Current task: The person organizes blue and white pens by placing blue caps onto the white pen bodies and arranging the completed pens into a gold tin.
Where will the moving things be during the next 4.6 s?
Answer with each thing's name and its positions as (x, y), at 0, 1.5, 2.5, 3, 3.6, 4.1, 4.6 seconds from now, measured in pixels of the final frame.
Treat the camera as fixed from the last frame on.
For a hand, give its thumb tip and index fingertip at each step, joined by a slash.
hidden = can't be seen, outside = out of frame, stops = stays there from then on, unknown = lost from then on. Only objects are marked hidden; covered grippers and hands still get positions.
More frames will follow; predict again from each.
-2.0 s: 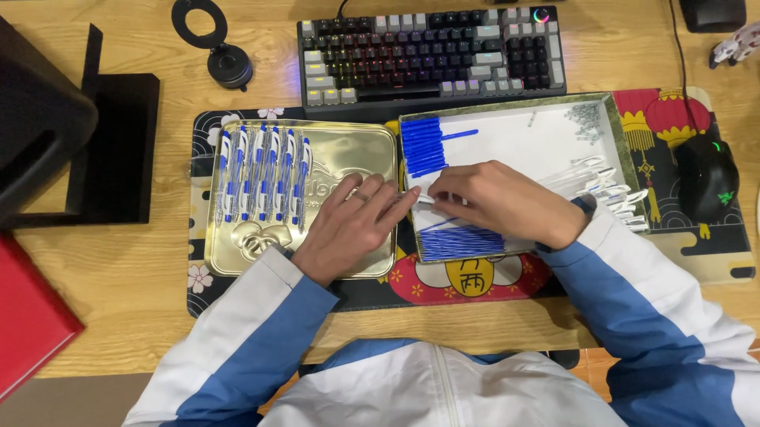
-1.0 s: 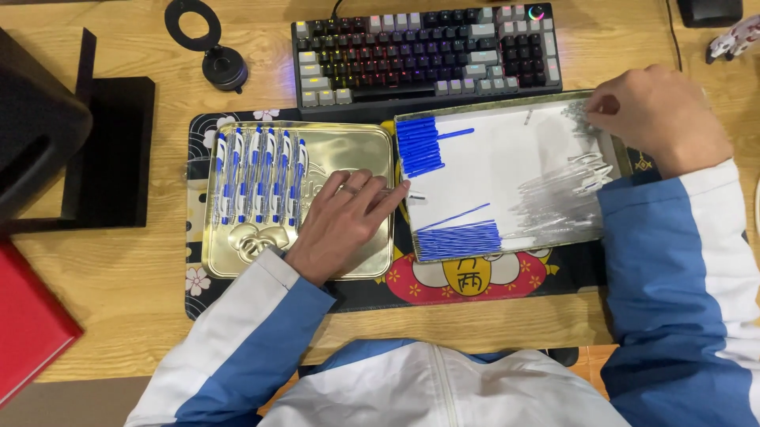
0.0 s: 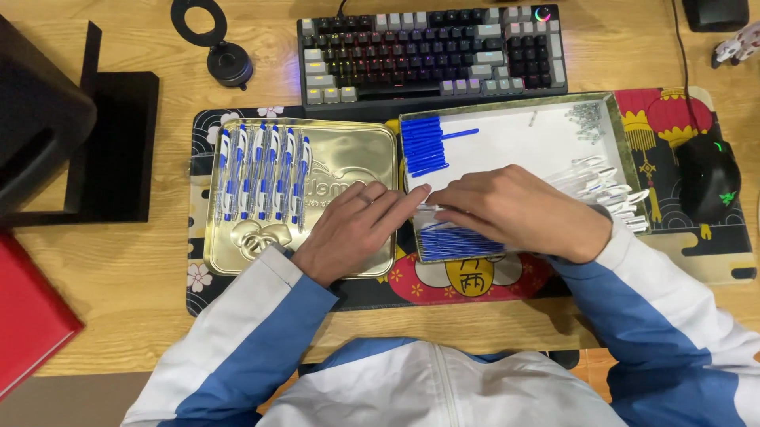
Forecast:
clear pen barrel with white clip: (425, 208) (555, 186) hidden hidden hidden hidden hidden
right hand: (440, 212)/(435, 208) (589, 201)/(571, 180) (539, 182)/(530, 169) (534, 183)/(531, 176) (537, 193)/(531, 187) (544, 191)/(534, 185) (541, 186)/(535, 183)

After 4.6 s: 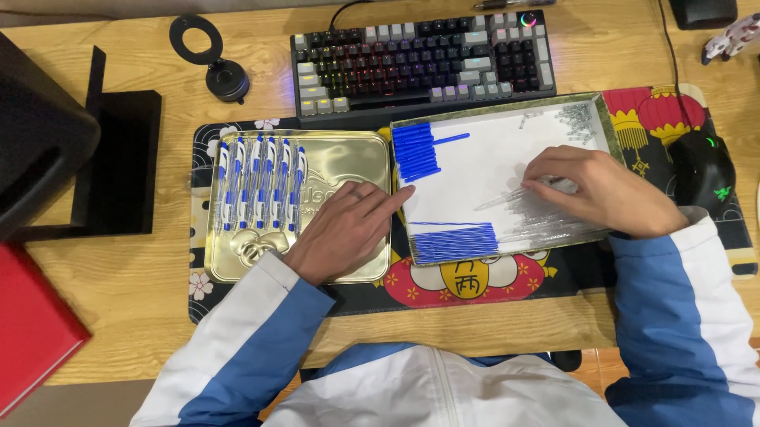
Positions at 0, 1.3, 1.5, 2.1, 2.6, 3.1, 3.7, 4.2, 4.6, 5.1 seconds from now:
clear pen with white clip: (299, 191) (299, 191) (299, 191) (297, 179) (353, 193) (401, 198) (420, 209) stops
left hand: (388, 219)/(410, 188) (389, 218)/(408, 193) (388, 217)/(407, 194) (320, 171)/(310, 153) (357, 195)/(356, 175) (391, 213)/(403, 186) (404, 227)/(427, 196) (404, 222)/(424, 191) (403, 223)/(422, 196) (405, 222)/(424, 198)
right hand: (529, 188)/(524, 186) (530, 186)/(523, 186) (529, 186)/(523, 184) (532, 173)/(533, 176) (515, 182)/(519, 187) (447, 232)/(455, 242) (415, 262)/(423, 265) (415, 257)/(425, 261) (412, 260)/(424, 271) (420, 248)/(431, 267)

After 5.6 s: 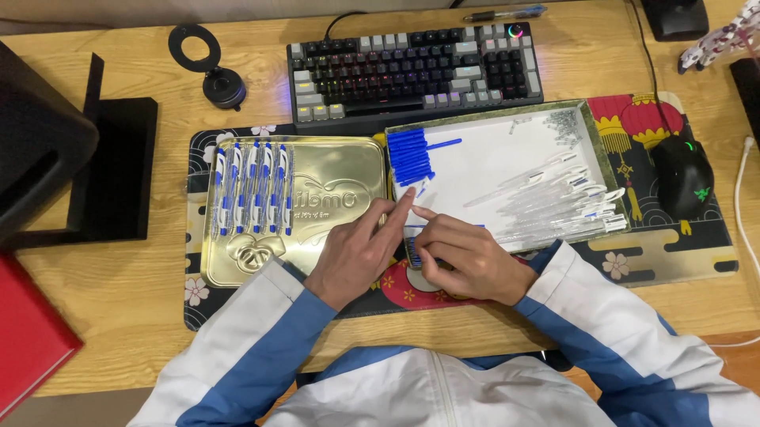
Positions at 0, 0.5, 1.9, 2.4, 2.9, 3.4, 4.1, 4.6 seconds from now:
clear pen with white clip: (411, 204) (411, 203) (399, 195) (406, 201) (408, 203) (432, 217) (419, 217) (399, 206)
blue pen plunger: hidden hidden hidden hidden hidden (460, 201) (467, 200) (485, 161)
left hand: (400, 223)/(418, 193) (404, 225)/(423, 198) (395, 210)/(402, 189) (402, 214)/(411, 195) (404, 215)/(413, 192) (412, 233)/(433, 213) (409, 226)/(422, 203) (386, 212)/(398, 200)
right hand: (412, 251)/(424, 266) (448, 208)/(449, 250) (426, 240)/(425, 252) (409, 252)/(419, 260) (414, 250)/(423, 263) (463, 179)/(460, 217) (465, 174)/(482, 224) (503, 135)/(501, 187)

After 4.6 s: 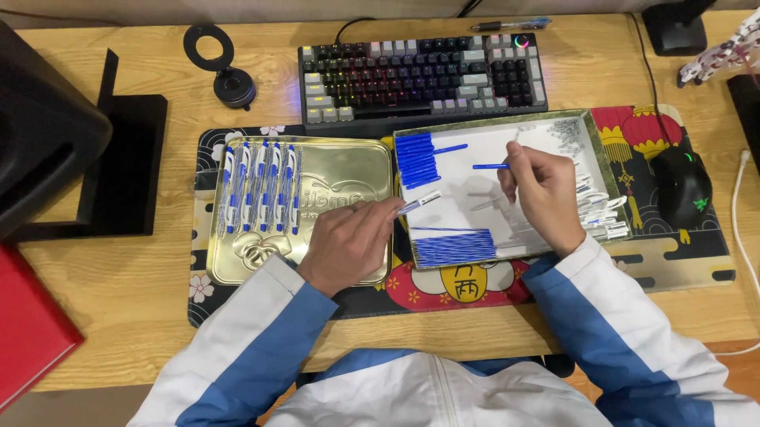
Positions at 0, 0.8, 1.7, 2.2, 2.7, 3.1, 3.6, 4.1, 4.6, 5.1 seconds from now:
clear pen with white clip: (406, 209) (410, 214) (408, 219) (405, 218) (406, 221) (405, 222) (405, 230) (404, 228) (404, 215) (396, 202)
blue pen plunger: (492, 166) (436, 217) (430, 227) (422, 197) (411, 188) (419, 178) stops
left hand: (394, 214)/(406, 203) (395, 220)/(406, 208) (394, 222)/(401, 213) (393, 221)/(398, 214) (395, 221)/(396, 218) (394, 220)/(396, 219) (393, 218)/(395, 216) (397, 216)/(396, 213) (404, 218)/(397, 213) (377, 206)/(389, 202)
right hand: (509, 142)/(506, 192) (446, 206)/(443, 199) (437, 231)/(442, 222) (430, 201)/(434, 195) (421, 203)/(417, 198) (424, 210)/(418, 205) (423, 249)/(412, 238) (423, 245)/(414, 236) (428, 220)/(423, 215) (452, 209)/(454, 204)

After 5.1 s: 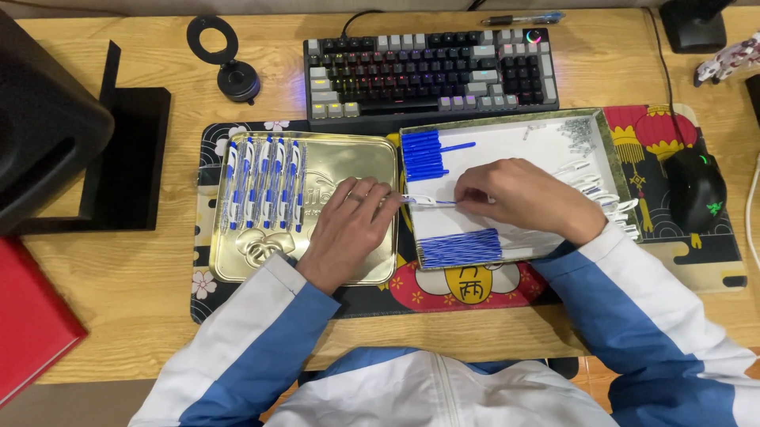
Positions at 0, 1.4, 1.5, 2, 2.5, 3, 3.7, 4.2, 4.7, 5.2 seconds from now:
clear pen with white clip: (404, 199) (403, 178) (403, 178) (404, 178) (414, 195) (409, 206) stops
thin blue ink refill: (444, 203) (441, 226) (441, 226) (448, 237) hidden hidden hidden hidden hidden hidden
small gray pen part: hidden hidden hidden hidden hidden hidden (429, 210) (492, 150) (559, 132) (580, 130)
left hand: (384, 202)/(396, 199) (376, 200)/(401, 178) (377, 200)/(401, 178) (377, 200)/(402, 178) (380, 206)/(417, 189) (391, 208)/(419, 207) (397, 211)/(414, 213) (388, 210)/(417, 204) (395, 214)/(420, 204) (388, 215)/(419, 204)
right hand: (461, 207)/(462, 202) (434, 227)/(437, 227) (433, 227)/(434, 225) (434, 240)/(432, 238) (439, 212)/(433, 204) (434, 213)/(429, 208) (436, 214)/(432, 209) (506, 154)/(502, 151) (572, 134)/(569, 137) (590, 131)/(587, 135)

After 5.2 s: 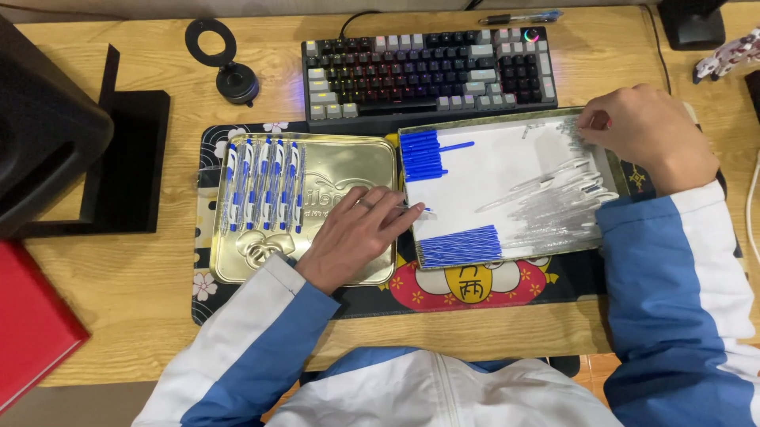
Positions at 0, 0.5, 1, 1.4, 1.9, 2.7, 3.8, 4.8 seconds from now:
clear pen with white clip: (408, 208) (409, 207) (408, 206) (429, 210) (497, 172) (542, 182) hidden hidden
left hand: (387, 215)/(418, 204) (386, 214)/(417, 203) (390, 214)/(416, 206) (401, 216)/(429, 203) (397, 211)/(420, 187) (399, 215)/(418, 187) (389, 211)/(412, 192) (326, 181)/(323, 159)
right hand: (588, 129)/(585, 134) (589, 131)/(597, 131) (476, 185)/(472, 177) (430, 220)/(428, 212) (519, 178)/(509, 167) (615, 209)/(596, 197) (444, 196)/(473, 212) (443, 200)/(470, 212)

